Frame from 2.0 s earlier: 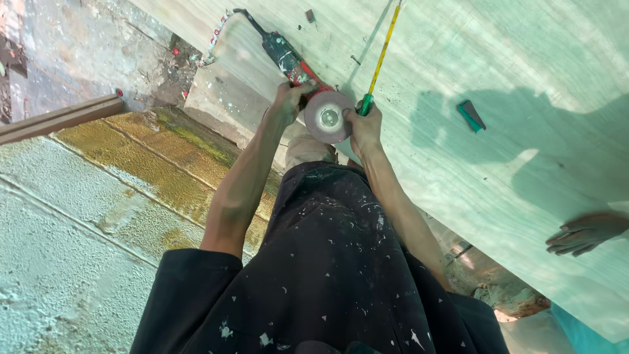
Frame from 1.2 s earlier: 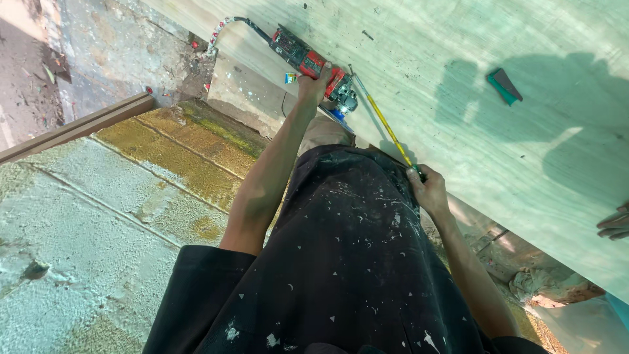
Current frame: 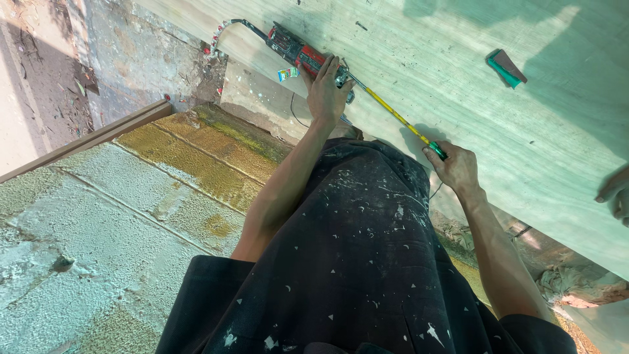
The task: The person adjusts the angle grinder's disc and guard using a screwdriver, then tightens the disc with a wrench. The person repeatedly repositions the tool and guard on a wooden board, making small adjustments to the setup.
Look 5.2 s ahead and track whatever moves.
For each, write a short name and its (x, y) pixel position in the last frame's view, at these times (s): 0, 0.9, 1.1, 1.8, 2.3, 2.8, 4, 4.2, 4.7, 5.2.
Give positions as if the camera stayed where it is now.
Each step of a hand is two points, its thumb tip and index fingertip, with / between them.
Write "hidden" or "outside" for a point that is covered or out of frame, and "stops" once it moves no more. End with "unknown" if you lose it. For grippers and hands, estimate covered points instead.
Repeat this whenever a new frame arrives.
long yellow screwdriver with green handle: (401, 119) (412, 105) (410, 120) (411, 109) (429, 121) (421, 99) (400, 147) (408, 147) (415, 127) (419, 113)
left hand: (354, 86)/(333, 57) (330, 101)/(337, 58) (334, 98)/(342, 56) (334, 103)/(336, 65) (354, 49)/(345, 42) unknown
right hand: (424, 152)/(433, 147) (450, 134)/(461, 126) (444, 141)/(448, 146) (439, 142)/(441, 151) (446, 151)/(442, 162) (434, 138)/(435, 143) (434, 186)/(432, 187) (437, 180)/(436, 184) (444, 155)/(455, 154) (447, 133)/(464, 131)

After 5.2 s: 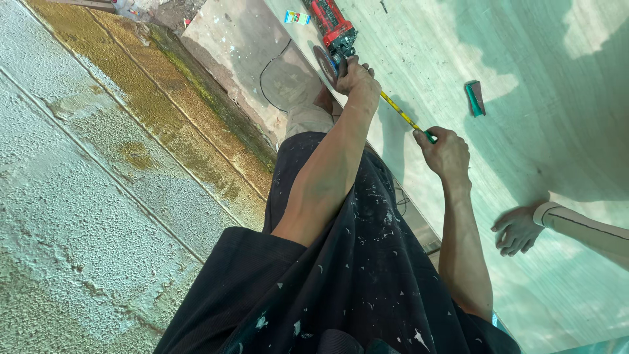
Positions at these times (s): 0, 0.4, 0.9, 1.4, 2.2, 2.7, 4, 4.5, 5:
long yellow screwdriver with green handle: (398, 110) (399, 103) (391, 109) (372, 117) (373, 122) (373, 120) (378, 115) (378, 116) (378, 109)
left hand: (353, 51)/(344, 50) (348, 51)/(341, 48) (357, 61)/(350, 61) (373, 98)/(368, 102) (374, 103)/(376, 104) (374, 106)/(373, 105) (381, 101)/(382, 102) (382, 102)/(384, 101) (384, 98)/(385, 97)
right hand: (416, 135)/(426, 140) (419, 128)/(430, 135) (410, 132)/(415, 145) (400, 164)/(398, 157) (412, 170)/(397, 172) (408, 173)/(400, 169) (414, 167)/(406, 166) (415, 167)/(409, 165) (418, 163)/(412, 161)

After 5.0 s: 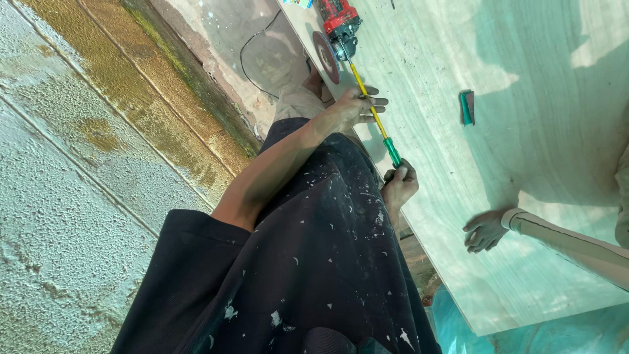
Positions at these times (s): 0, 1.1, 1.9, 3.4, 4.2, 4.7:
long yellow screwdriver with green handle: (371, 107) (360, 112) (361, 106) (360, 108) (368, 105) (367, 102)
left hand: (380, 97)/(380, 96) (335, 54)/(320, 22) (335, 54)/(321, 21) (339, 52)/(325, 21) stops
right hand: (404, 165)/(398, 161) (379, 155)/(376, 149) (385, 146)/(376, 156) (386, 149)/(373, 152) (380, 148)/(379, 146) (385, 143)/(387, 141)

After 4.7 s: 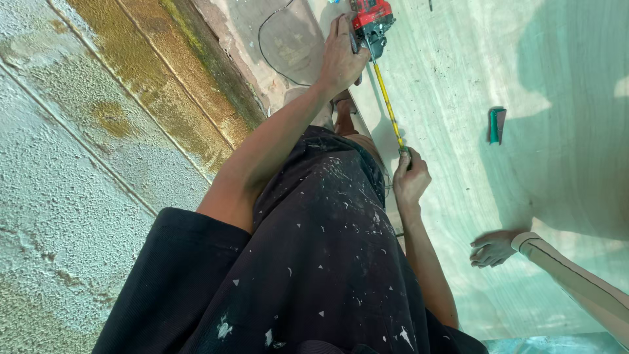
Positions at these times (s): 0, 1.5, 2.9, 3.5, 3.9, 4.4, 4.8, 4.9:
red and black angle grinder: (371, 13) outside outside outside outside outside outside outside
long yellow screwdriver with green handle: (388, 105) (383, 108) (389, 94) (391, 95) (391, 95) (395, 95) (400, 95) (393, 99)
left hand: (362, 49)/(353, 10) outside (398, 5)/outside (397, 31)/(350, 6) (391, 35)/outside (393, 35)/outside outside outside/(339, 3)
right hand: (403, 151)/(404, 148) (384, 132)/(387, 150) (394, 132)/(388, 148) (396, 132)/(390, 145) (396, 133)/(390, 150) (398, 137)/(403, 145) (407, 140)/(418, 134) (400, 140)/(402, 139)

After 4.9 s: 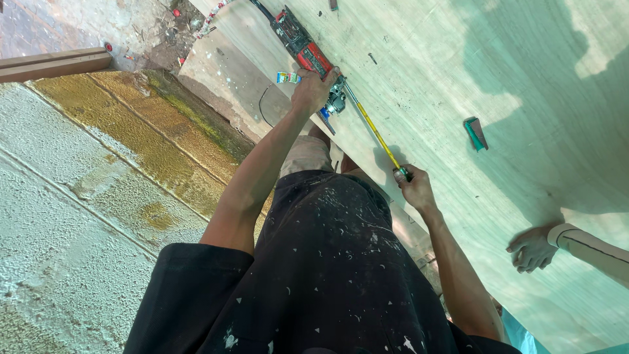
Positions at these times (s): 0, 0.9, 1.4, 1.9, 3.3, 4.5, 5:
long yellow screwdriver with green handle: (377, 135) (382, 133) (384, 130) (376, 145) (392, 145) (380, 71) (380, 77)
left hand: (340, 65)/(306, 77) (339, 74)/(306, 82) (336, 75)/(304, 83) (336, 75)/(303, 82) (312, 27)/(316, 28) (318, 78)/(320, 61) (322, 82)/(323, 64)
right hand: (394, 169)/(398, 166) (402, 161)/(403, 163) (408, 149)/(411, 160) (389, 152)/(395, 174) (384, 157)/(378, 173) (346, 65)/(346, 65) (343, 69)/(344, 70)

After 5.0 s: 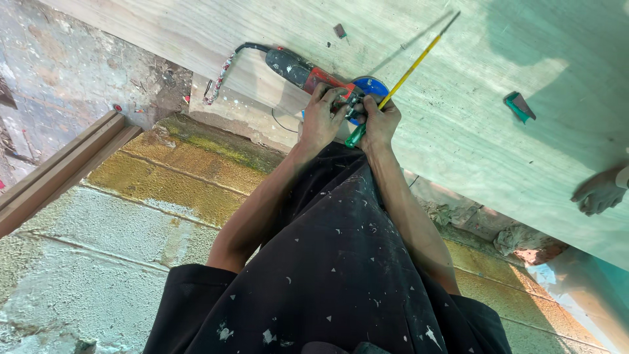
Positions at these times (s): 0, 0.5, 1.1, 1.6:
long yellow screwdriver with green handle: (402, 80) (374, 65) (445, 55) (445, 55)
left hand: (347, 107)/(344, 89) (353, 109)/(351, 85) (369, 88)/(366, 74) (352, 95)/(331, 68)
right hand: (366, 90)/(367, 91) (366, 84)/(358, 87) (438, 167)/(437, 161) (420, 207)/(413, 203)

